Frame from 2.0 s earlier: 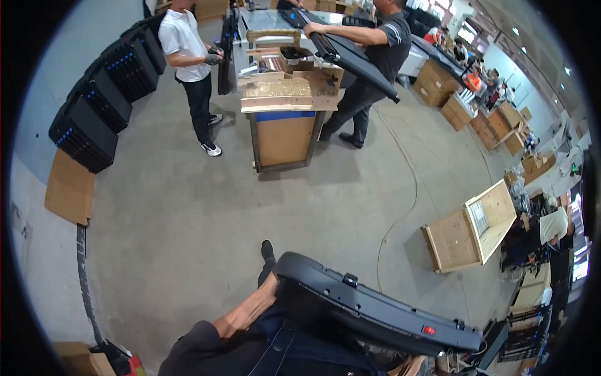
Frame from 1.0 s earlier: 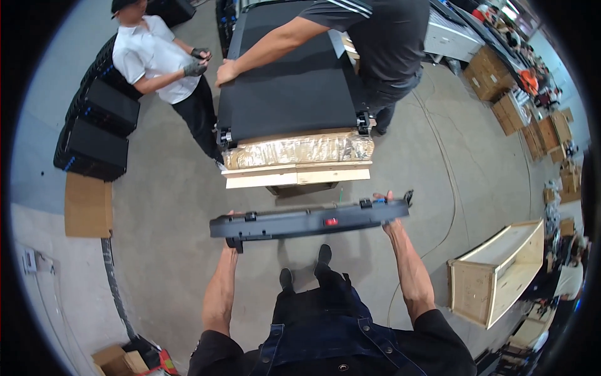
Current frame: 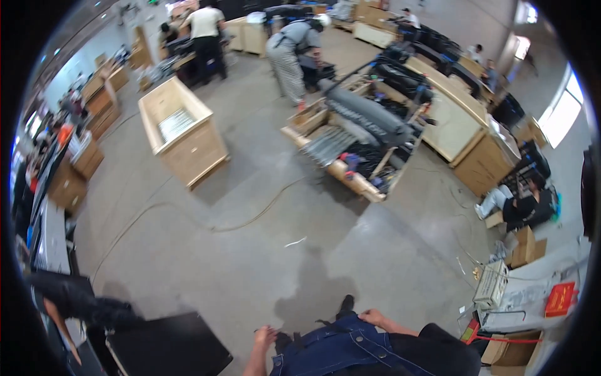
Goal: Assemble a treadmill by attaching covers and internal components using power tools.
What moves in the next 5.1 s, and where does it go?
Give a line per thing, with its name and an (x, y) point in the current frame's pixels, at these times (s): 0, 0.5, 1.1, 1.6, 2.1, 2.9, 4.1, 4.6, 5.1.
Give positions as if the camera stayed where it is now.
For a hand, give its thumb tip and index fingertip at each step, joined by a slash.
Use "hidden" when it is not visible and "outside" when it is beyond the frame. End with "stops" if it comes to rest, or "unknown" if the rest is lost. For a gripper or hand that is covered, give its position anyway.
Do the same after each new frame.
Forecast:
running deck with belt: hidden (326, 63) (326, 63) (326, 63) (326, 63) (326, 63) (398, 64) (384, 85) (389, 89)
black support bar: hidden hidden hidden hidden hidden (420, 86) (397, 99) hidden hidden
left hand: (265, 324)/(269, 325) (346, 253)/(345, 256) (383, 204)/(382, 209) (426, 241)/(429, 241) (418, 211)/(415, 215) (407, 96)/(400, 98) (397, 70)/(394, 72) (395, 108)/(392, 112) (395, 115)/(394, 120)
right hand: (357, 314)/(360, 316) (420, 266)/(417, 269) (411, 160)/(410, 161) (387, 138)/(384, 133) (395, 124)/(395, 130) (441, 99)/(434, 99) (395, 96)/(387, 94) (413, 75)/(413, 79) (417, 80)/(421, 87)

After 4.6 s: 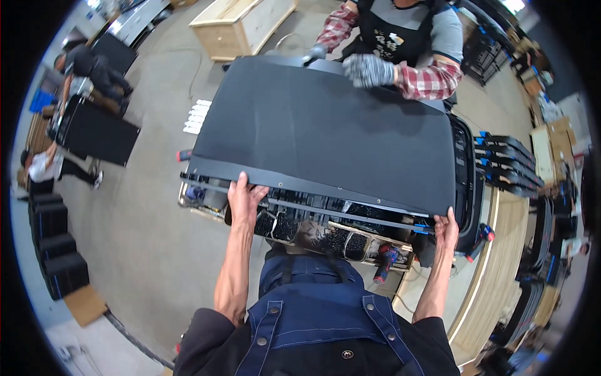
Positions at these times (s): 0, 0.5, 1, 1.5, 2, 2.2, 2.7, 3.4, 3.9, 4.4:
running deck with belt: (324, 136) (316, 145) (319, 140) (331, 146) (332, 138) (332, 138) (335, 149) (343, 108) (250, 25) (233, 93)
left hand: (242, 171)/(248, 171) (227, 175)/(232, 179) (231, 184)/(236, 186) (224, 181)/(229, 184) (214, 181)/(223, 184) (236, 185)/(234, 197) (344, 86)/(333, 70) outside unknown
right hand: (453, 209)/(445, 211) (438, 221)/(430, 234) (436, 222)/(429, 233) (424, 231)/(431, 221) (339, 210)/(330, 199) (336, 192)/(328, 188) (328, 198)/(322, 203) (334, 198)/(341, 192) (553, 74)/(525, 54) unknown

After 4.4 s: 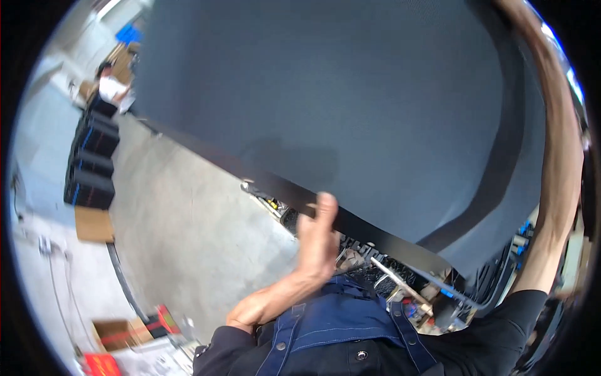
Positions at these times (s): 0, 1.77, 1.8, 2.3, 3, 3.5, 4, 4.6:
running deck with belt: (338, 113) (371, 179) (369, 180) (363, 181) (408, 204) (411, 214) (419, 218) (452, 204)
black support bar: hidden hidden hidden hidden hidden (336, 236) (325, 305) (409, 192)
left hand: (320, 195)/(328, 196) (382, 256)/(390, 269) (382, 255)/(391, 267) (380, 245)/(389, 248) (372, 223)/(377, 244) (378, 214)/(384, 232) (390, 201)/(401, 222) (408, 143)/(421, 158)

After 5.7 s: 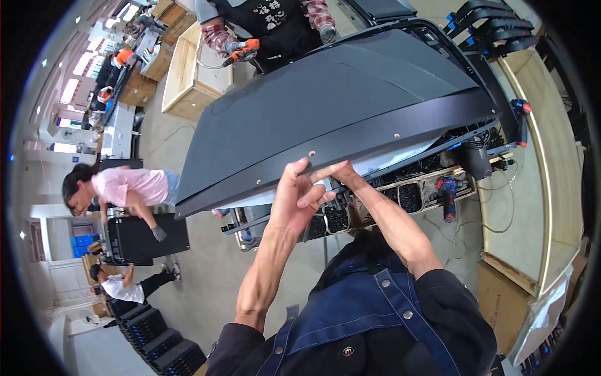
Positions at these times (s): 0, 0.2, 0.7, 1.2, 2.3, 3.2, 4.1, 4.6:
running deck with belt: (329, 118) (322, 122) (326, 120) (326, 125) (312, 137) (312, 138) (312, 128) (309, 131)
left hand: (303, 160)/(326, 164) (311, 166)/(337, 165) (333, 185)/(347, 183) (276, 217)/(291, 213) (284, 206)/(283, 199) (279, 206)/(279, 200) (225, 188)/(229, 196) (222, 187)/(228, 196)
right hand: (319, 164)/(318, 159) (333, 172)/(331, 165) (418, 167)/(417, 161) (472, 126)/(478, 118) (474, 148)/(472, 123) (472, 150)/(473, 128) (457, 111)/(471, 129) (459, 113)/(470, 130)

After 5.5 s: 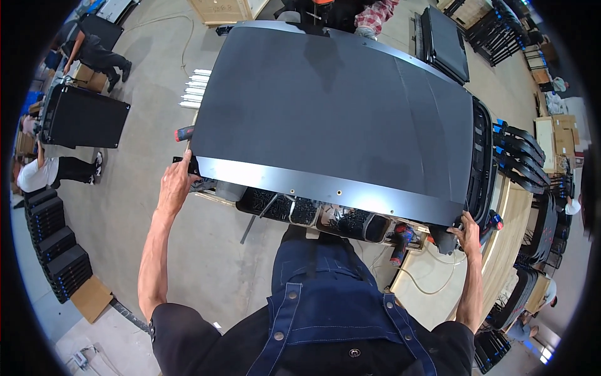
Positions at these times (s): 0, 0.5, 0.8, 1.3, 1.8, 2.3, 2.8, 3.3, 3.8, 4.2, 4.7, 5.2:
running deck with belt: (333, 122) (336, 111) (338, 115) (337, 112) (345, 111) (340, 113) (342, 112) (356, 117) stops
black support bar: (249, 228) (249, 228) (249, 228) (249, 228) (249, 228) (249, 228) (249, 228) (249, 228) (249, 228) (249, 228) (260, 251) (314, 244)
left hand: (195, 177)/(188, 150) (192, 173)/(187, 146) (197, 181)/(189, 148) (196, 168)/(190, 142) (205, 151)/(191, 132) (197, 177)/(190, 145) (195, 175)/(188, 149) (297, 287)/(298, 286) (295, 292)/(293, 293) (300, 296)/(295, 297) (294, 301)/(295, 301) (285, 290)/(286, 290)
right hand: (450, 230)/(458, 216) (453, 229)/(461, 217) (446, 231)/(458, 219) (452, 216)/(461, 206) (458, 191)/(468, 189) (444, 231)/(460, 210) (446, 229)/(459, 209) (373, 262)/(372, 253) (310, 247)/(309, 244) (273, 211)/(267, 208) (285, 252)/(284, 246) (340, 284)/(343, 280)

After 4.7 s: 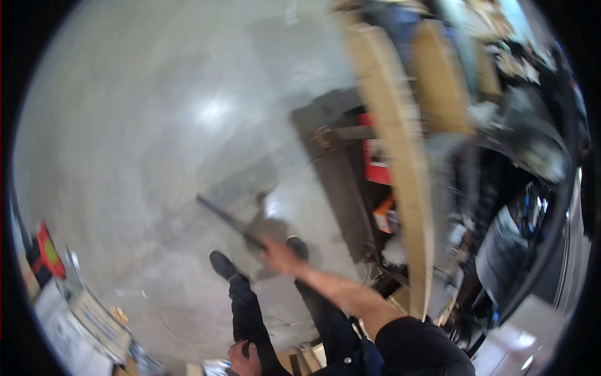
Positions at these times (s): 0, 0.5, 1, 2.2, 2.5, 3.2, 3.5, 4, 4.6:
running deck with belt: (568, 244) (568, 244) (568, 244) (568, 244) (568, 244) (568, 244) (557, 210) (527, 194) (527, 194)
black support bar: (239, 228) (485, 313) (512, 259) hidden hidden hidden hidden hidden hidden
black pneumatic screwdriver: hidden hidden hidden (405, 346) (404, 325) (486, 356) (506, 337) (516, 348) (496, 358)
left hand: (252, 343)/(244, 339) (251, 325)/(245, 321) (277, 352)/(264, 338) (407, 332)/(392, 336) (405, 335)/(389, 336) unknown
right hand: (267, 252)/(269, 242) (424, 368)/(420, 361) (490, 229)/(483, 227) (398, 337)/(400, 338) (406, 322)/(404, 322) (493, 350)/(492, 342) (509, 330)/(507, 326) (521, 342)/(521, 331) (502, 353)/(502, 344)

